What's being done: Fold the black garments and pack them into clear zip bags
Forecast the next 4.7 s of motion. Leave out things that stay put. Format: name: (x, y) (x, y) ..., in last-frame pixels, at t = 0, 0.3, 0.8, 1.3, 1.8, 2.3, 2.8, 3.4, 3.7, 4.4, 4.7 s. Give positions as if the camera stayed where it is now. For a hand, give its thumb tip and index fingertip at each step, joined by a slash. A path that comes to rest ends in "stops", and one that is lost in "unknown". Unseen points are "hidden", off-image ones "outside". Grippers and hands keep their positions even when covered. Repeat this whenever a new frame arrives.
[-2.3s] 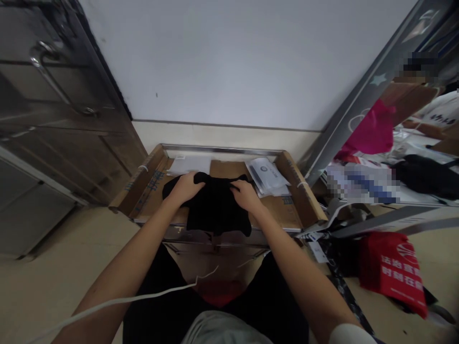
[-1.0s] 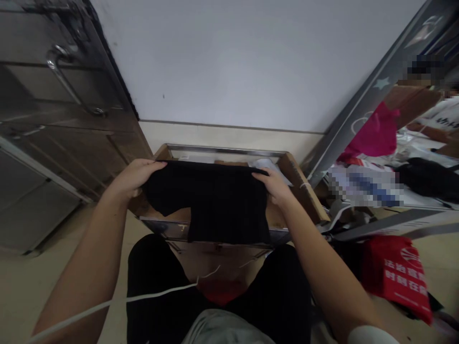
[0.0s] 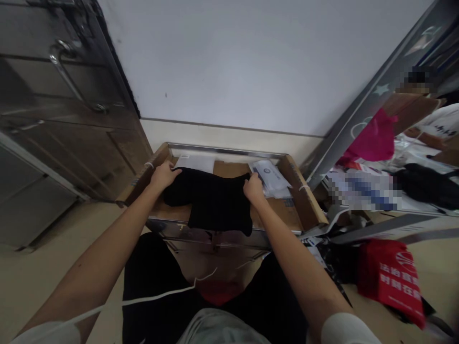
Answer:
frosted zip bag with logo: (270, 177) (270, 177) (270, 177) (270, 177) (264, 176) (241, 173) (216, 182) (230, 178) (232, 172) (227, 176) (227, 175)
left hand: (181, 170)/(175, 168) (196, 180)/(196, 171) (194, 187)/(192, 178) (186, 185)/(187, 181) (185, 186)/(187, 184) (184, 185)/(187, 184) (185, 186)/(187, 185) (200, 187)/(200, 189) (217, 167)/(209, 165) (209, 174)/(201, 170) (209, 172)/(204, 165)
right hand: (247, 180)/(250, 175) (228, 187)/(229, 175) (234, 190)/(234, 183) (260, 186)/(265, 179) (260, 187)/(261, 181) (245, 188)/(243, 184) (235, 181)/(234, 176) (252, 178)/(253, 174) (248, 182)/(249, 179) (238, 187)/(237, 180) (240, 187)/(238, 180)

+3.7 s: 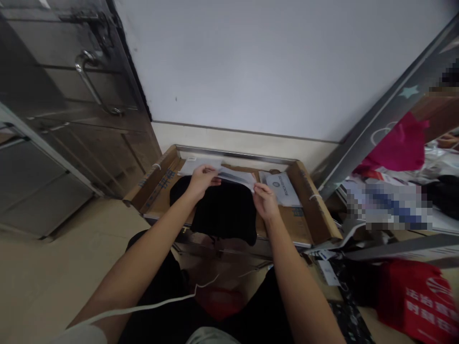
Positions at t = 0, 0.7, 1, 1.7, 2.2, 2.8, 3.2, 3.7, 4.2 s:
left hand: (221, 171)/(214, 169) (213, 178)/(206, 173) (213, 176)/(208, 169) (242, 200)/(242, 202) (222, 189)/(222, 192) (206, 183)/(207, 183) (216, 189)/(217, 189) (223, 194)/(228, 180) (233, 192)/(232, 185)
right hand: (253, 188)/(254, 185) (243, 193)/(241, 185) (244, 193)/(243, 186) (244, 195)/(242, 186) (245, 192)/(243, 185) (250, 191)/(248, 181) (249, 194)/(245, 181) stops

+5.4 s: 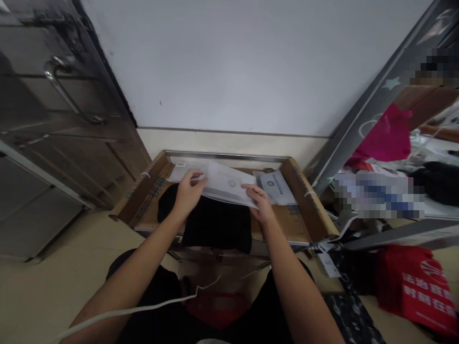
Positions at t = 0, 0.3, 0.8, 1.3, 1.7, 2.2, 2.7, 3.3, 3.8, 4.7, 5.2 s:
black garment: (213, 218) (213, 218) (213, 218) (213, 218) (213, 218) (213, 218) (211, 210) (216, 208) (217, 211) (218, 213) (217, 204)
frosted zip bag with logo: (227, 183) (225, 188) (197, 173) (191, 170) (188, 173) stops
left hand: (206, 179)/(204, 176) (208, 181)/(209, 171) (184, 167)/(184, 161) (201, 185)/(203, 184) (193, 180)/(197, 182) (235, 244)/(246, 222) (231, 228)/(234, 219) (209, 174)/(211, 165) (198, 187)/(202, 182) (227, 181)/(228, 179) (204, 170)/(211, 158)
right hand: (246, 192)/(242, 188) (244, 196)/(240, 188) (251, 190)/(246, 185) (250, 190)/(246, 186) (250, 190)/(245, 186) (250, 191)/(246, 186) (248, 192)/(244, 188) (234, 203)/(235, 197) (250, 183)/(250, 185) (257, 196)/(258, 193) unknown

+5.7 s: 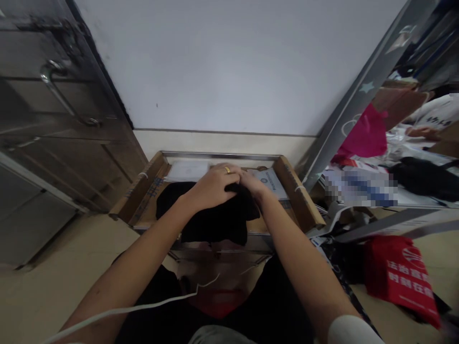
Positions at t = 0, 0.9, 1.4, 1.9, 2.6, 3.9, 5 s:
black garment: (214, 212) (208, 196) (207, 208) (208, 199) (208, 209) stops
left hand: (234, 188)/(238, 187) (171, 152)/(165, 158) (164, 186)/(170, 183) (167, 178)/(169, 169) (167, 187)/(170, 181) (182, 224)/(185, 225) (191, 190)/(190, 182)
right hand: (226, 176)/(225, 175) (248, 169)/(249, 175) (230, 184)/(232, 180) (250, 170)/(248, 171) (239, 181)/(240, 182) (254, 226)/(243, 220) (221, 201)/(230, 184)

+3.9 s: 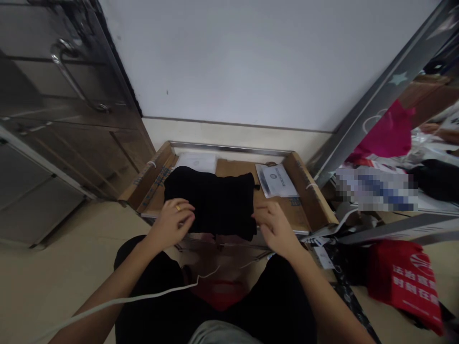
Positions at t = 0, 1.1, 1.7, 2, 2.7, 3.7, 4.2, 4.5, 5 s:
frosted zip bag with logo: (276, 180) (276, 180) (276, 180) (276, 179) (274, 174) (273, 178) (239, 178) (233, 182) (233, 181)
left hand: (190, 214)/(193, 215) (199, 181)/(198, 173) (200, 185)/(200, 175) (200, 185)/(200, 175) (200, 185)/(199, 176) (199, 186)/(199, 176) (199, 186)/(200, 176) (199, 185)/(201, 182) (237, 194)/(236, 202)
right hand: (263, 220)/(251, 214) (228, 194)/(237, 178) (258, 184)/(255, 186) (285, 196)/(282, 195) (272, 185)/(279, 187) (271, 189)/(278, 196) (245, 193)/(252, 196) (243, 193)/(243, 188) (240, 190)/(241, 191)

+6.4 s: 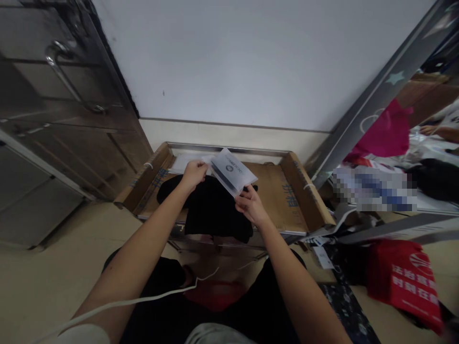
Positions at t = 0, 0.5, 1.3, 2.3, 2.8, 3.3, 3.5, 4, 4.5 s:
frosted zip bag with logo: (232, 172) (228, 173) (232, 175) (256, 176) (236, 183) (197, 162) stops
left hand: (210, 165)/(207, 170) (203, 163)/(201, 162) (217, 173)/(217, 178) (221, 183)/(219, 181) (214, 168)/(208, 164) (181, 158)/(182, 157) (180, 160)/(178, 159) (196, 174)/(200, 175) (228, 199)/(234, 188)
right hand: (236, 199)/(240, 183) (236, 200)/(239, 186) (234, 202)/(239, 183) (268, 183)/(262, 179) (258, 185)/(247, 185) (263, 183)/(249, 183) (264, 183)/(251, 184) (258, 185)/(249, 185) (246, 189)/(244, 189)

